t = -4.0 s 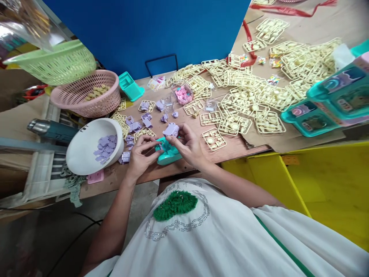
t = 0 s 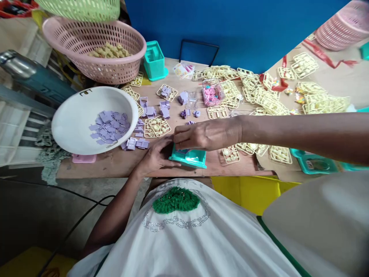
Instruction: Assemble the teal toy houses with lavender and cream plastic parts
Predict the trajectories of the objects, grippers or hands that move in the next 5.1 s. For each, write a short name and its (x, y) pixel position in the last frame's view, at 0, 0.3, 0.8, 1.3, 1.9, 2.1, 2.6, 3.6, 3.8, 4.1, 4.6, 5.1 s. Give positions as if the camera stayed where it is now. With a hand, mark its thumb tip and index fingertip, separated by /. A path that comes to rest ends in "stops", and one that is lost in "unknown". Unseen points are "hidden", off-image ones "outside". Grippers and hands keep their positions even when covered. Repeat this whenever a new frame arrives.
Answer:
teal toy house: (189, 155) (188, 154) (189, 156) (189, 151) (190, 152) (189, 153) (190, 155) (190, 161) (197, 152) (194, 145) stops
left hand: (181, 168)/(179, 139) (181, 167)/(179, 139) (182, 168)/(181, 143) (182, 168)/(180, 134) (183, 165)/(177, 134) (183, 165)/(176, 134) (185, 167)/(177, 136) (184, 152)/(182, 146) (185, 149)/(180, 141) (182, 147)/(181, 143) (186, 151)/(185, 148) (187, 151)/(185, 148)
right hand: (179, 152)/(181, 160) (181, 152)/(179, 161) (181, 155)/(183, 164) (189, 156)/(181, 140) (185, 155)/(178, 141) (186, 154)/(179, 140) (188, 155)/(180, 145) (187, 158)/(180, 145) (194, 149)/(190, 140) (198, 152)/(194, 152) (197, 150)/(194, 149) (193, 153)/(193, 147)

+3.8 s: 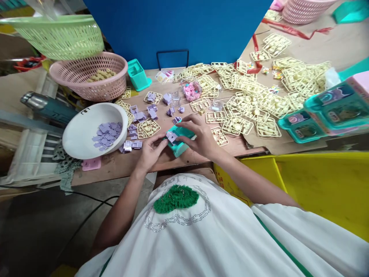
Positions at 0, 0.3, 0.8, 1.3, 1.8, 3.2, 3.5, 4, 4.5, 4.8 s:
teal toy house: (180, 140) (177, 135) (176, 134) (176, 133) (176, 130) (179, 133) (179, 132) (180, 130) stops
right hand: (176, 138)/(173, 131) (181, 140)/(178, 141) (181, 139)/(179, 139) stops

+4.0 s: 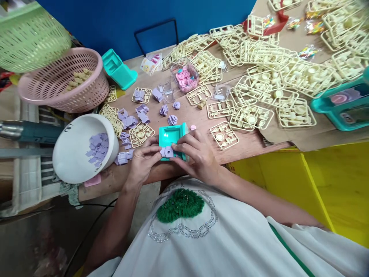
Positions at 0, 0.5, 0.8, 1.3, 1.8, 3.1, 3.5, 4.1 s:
teal toy house: (172, 140) (173, 140) (172, 139) (172, 140) (171, 139) (170, 157) (171, 157) (163, 150)
lavender plastic part: (167, 152) (167, 153) (168, 152) (167, 151) (169, 151) (161, 161) (161, 159) (152, 148)
left hand: (166, 153)/(163, 149) (168, 155)/(164, 150) (170, 154)/(165, 150) (166, 153)/(165, 152) (169, 151)/(160, 152) (156, 162)/(152, 142) (172, 170)/(153, 143) (171, 156)/(153, 140)
right hand: (171, 159)/(169, 152) (171, 157)/(168, 152) (174, 157)/(168, 152) (174, 156)/(168, 154) (174, 158)/(167, 155) (161, 167)/(171, 124) (162, 161)/(170, 127) (163, 154)/(166, 138)

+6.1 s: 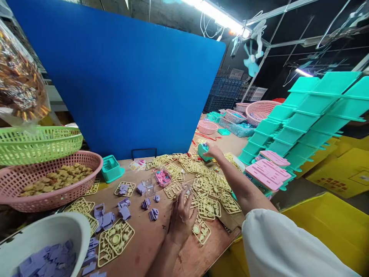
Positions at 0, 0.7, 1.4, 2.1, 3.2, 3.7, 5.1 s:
teal toy house: hidden (204, 145) (206, 139) (203, 138) (203, 134) stops
left hand: (192, 207)/(194, 193) (192, 208)/(194, 194) (192, 209)/(195, 195) (192, 210)/(196, 197) (192, 213)/(197, 200) (191, 213)/(197, 202) (192, 213)/(197, 206)

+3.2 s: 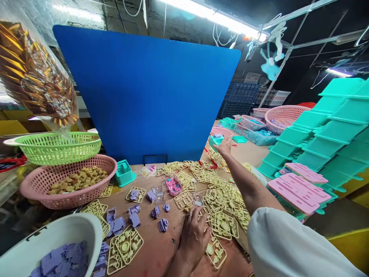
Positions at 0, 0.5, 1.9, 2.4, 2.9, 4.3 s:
left hand: (204, 228)/(209, 214) (203, 228)/(209, 216) (204, 228)/(210, 220) (209, 229)/(209, 223) (212, 226)/(208, 226) (14, 232)/outside
right hand: (213, 145)/(224, 135) (214, 145)/(225, 137) (211, 143)/(221, 136) (212, 140)/(221, 134) (207, 150)/(215, 142) (219, 229)/(216, 220)

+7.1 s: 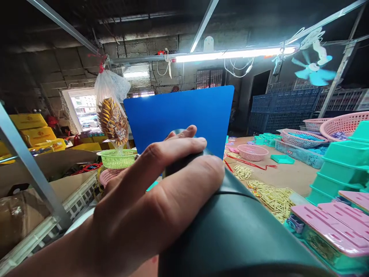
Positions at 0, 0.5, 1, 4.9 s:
dark teal steel thermos: hidden hidden (180, 206) (128, 196)

